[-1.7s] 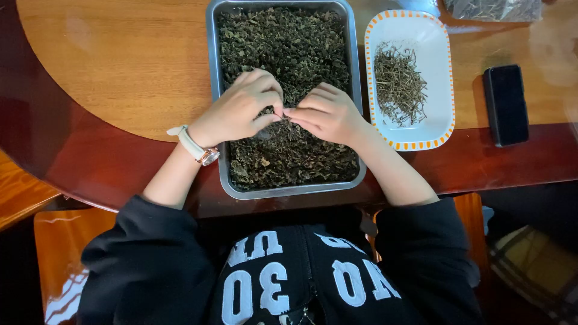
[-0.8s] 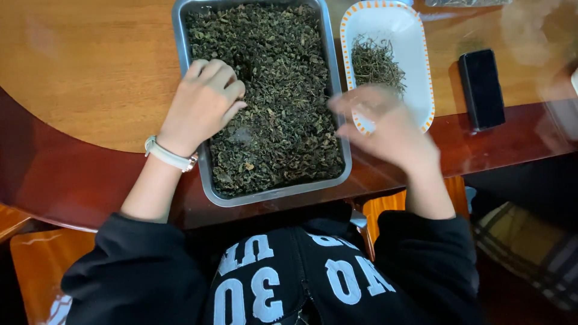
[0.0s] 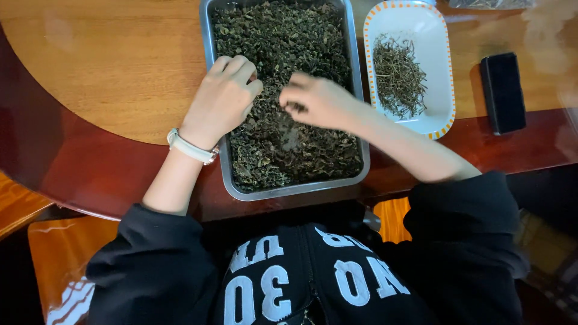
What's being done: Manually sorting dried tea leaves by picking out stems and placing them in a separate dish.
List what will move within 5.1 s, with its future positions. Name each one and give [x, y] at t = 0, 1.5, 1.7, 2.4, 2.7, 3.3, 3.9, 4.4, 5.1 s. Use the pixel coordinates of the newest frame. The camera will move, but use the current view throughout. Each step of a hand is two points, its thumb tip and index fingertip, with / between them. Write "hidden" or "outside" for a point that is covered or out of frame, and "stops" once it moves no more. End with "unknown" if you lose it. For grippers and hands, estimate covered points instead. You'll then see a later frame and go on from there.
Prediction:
handful of dried tea leaves: hidden [305, 115] [302, 130] hidden hidden hidden hidden hidden hidden
left hand: [250, 89]/[250, 93] [279, 130]/[291, 107] [278, 133]/[285, 120] [268, 116]/[273, 95] [269, 96]/[274, 72] [281, 119]/[280, 106] [291, 134]/[292, 126] [273, 107]/[271, 104] [276, 114]/[274, 110]
right hand: [290, 110]/[288, 107] [314, 122]/[302, 88] [324, 119]/[316, 105] [304, 117]/[287, 93] [314, 84]/[308, 68] [328, 126]/[326, 120] [314, 108]/[316, 105] [314, 114]/[313, 112] [311, 105]/[310, 104]

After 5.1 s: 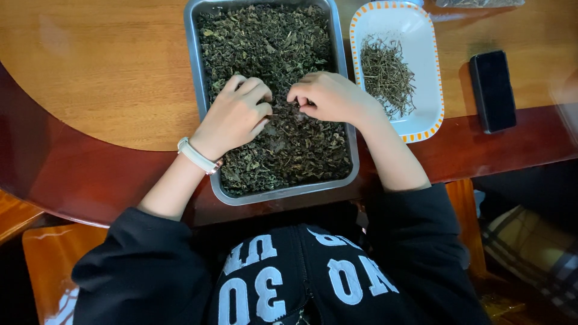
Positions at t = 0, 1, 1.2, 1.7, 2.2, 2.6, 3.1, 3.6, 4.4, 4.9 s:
left hand: [266, 118]/[264, 114] [270, 107]/[273, 105] [268, 105]/[273, 105] [270, 105]/[273, 105] [268, 102]/[274, 98] [266, 104]/[273, 101] [267, 102]/[274, 100] [272, 95]/[270, 74] [253, 79]/[254, 76] [252, 80]/[251, 65]
right hand: [301, 108]/[300, 107] [300, 115]/[305, 112] [301, 111]/[305, 108] [299, 102]/[302, 97] [284, 119]/[287, 120] [283, 132]/[283, 133] [280, 125]/[284, 124] [284, 88]/[275, 67] [356, 34]/[354, 34] [367, 46]/[360, 46]

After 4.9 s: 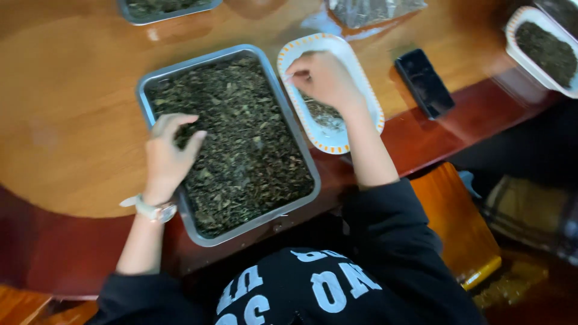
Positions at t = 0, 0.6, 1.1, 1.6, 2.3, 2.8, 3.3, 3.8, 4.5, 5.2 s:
handful of dried tea leaves: hidden [232, 140] [241, 153] [234, 142] hidden hidden hidden hidden hidden hidden
left hand: [201, 132]/[196, 120] [229, 162]/[219, 128] [234, 166]/[235, 150] [218, 149]/[223, 138] [229, 169]/[228, 166] [221, 152]/[224, 152] [222, 150]/[220, 146] [223, 149]/[224, 147] [223, 149]/[226, 146] [216, 163]/[214, 161]
right hand: [293, 78]/[288, 80] [243, 151]/[231, 124] [259, 156]/[246, 139] [254, 141]/[250, 143] [264, 143]/[265, 139] [255, 129]/[257, 126] [245, 144]/[249, 142] [238, 138]/[234, 136] [232, 137]/[232, 137] [240, 163]/[241, 164]

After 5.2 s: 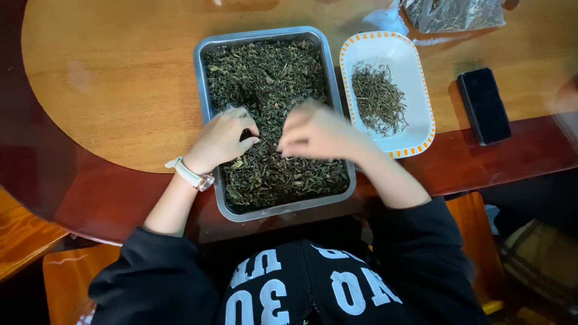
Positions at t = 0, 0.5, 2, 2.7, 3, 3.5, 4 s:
left hand: [255, 141]/[253, 139] [252, 140]/[254, 139] [254, 133]/[254, 129] [252, 132]/[253, 128] [254, 129]/[252, 128] [255, 127]/[253, 128] [239, 140]/[244, 138]
right hand: [282, 147]/[282, 148] [290, 138]/[289, 136] [271, 156]/[273, 158] [265, 160]/[281, 159] [271, 162]/[279, 159] [331, 92]/[334, 98] [308, 85]/[303, 79]

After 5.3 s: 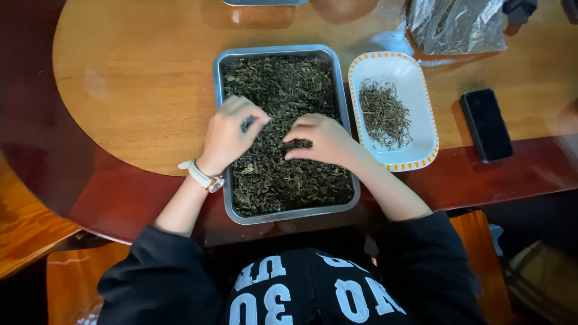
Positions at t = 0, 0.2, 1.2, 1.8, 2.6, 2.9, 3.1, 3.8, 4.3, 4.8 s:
pale thin tea stem: hidden [262, 112] [246, 97] [256, 104] [259, 108] [261, 108] [261, 109] stops
left hand: [266, 121]/[264, 121] [258, 108]/[253, 114] [240, 86]/[245, 102] [251, 97]/[251, 110] [255, 100]/[253, 116] [257, 101]/[252, 116] [258, 102]/[251, 118] stops
right hand: [285, 156]/[286, 141] [281, 167]/[278, 154] [277, 167]/[258, 159] [298, 138]/[299, 135] [294, 181]/[290, 182] [302, 167]/[309, 168] [326, 169]/[326, 183] [302, 173]/[301, 168] [297, 161]/[299, 160] [299, 171]/[306, 176]

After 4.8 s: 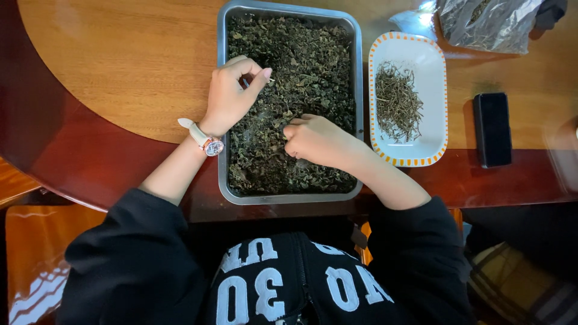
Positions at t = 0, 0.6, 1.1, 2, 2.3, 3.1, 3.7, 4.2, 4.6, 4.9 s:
pale thin tea stem: [271, 80] [272, 80] [272, 81] [271, 82] [271, 83] [274, 85] [274, 85] [273, 85] [284, 95] [290, 97]
left hand: [268, 70]/[259, 86] [269, 70]/[261, 86] [269, 70]/[264, 82] [270, 74]/[263, 84] [270, 73]/[264, 84] [271, 75]/[264, 85] [272, 76]/[265, 86] [271, 76]/[265, 85] [283, 84]/[281, 96] [283, 87]/[282, 99]
right hand: [299, 151]/[306, 157] [303, 136]/[307, 140] [298, 136]/[295, 139] [292, 142]/[291, 133] [300, 130]/[306, 125] [308, 119]/[312, 120] [313, 123]/[322, 127] [320, 110]/[312, 115] [304, 102]/[305, 108] [299, 100]/[300, 103]

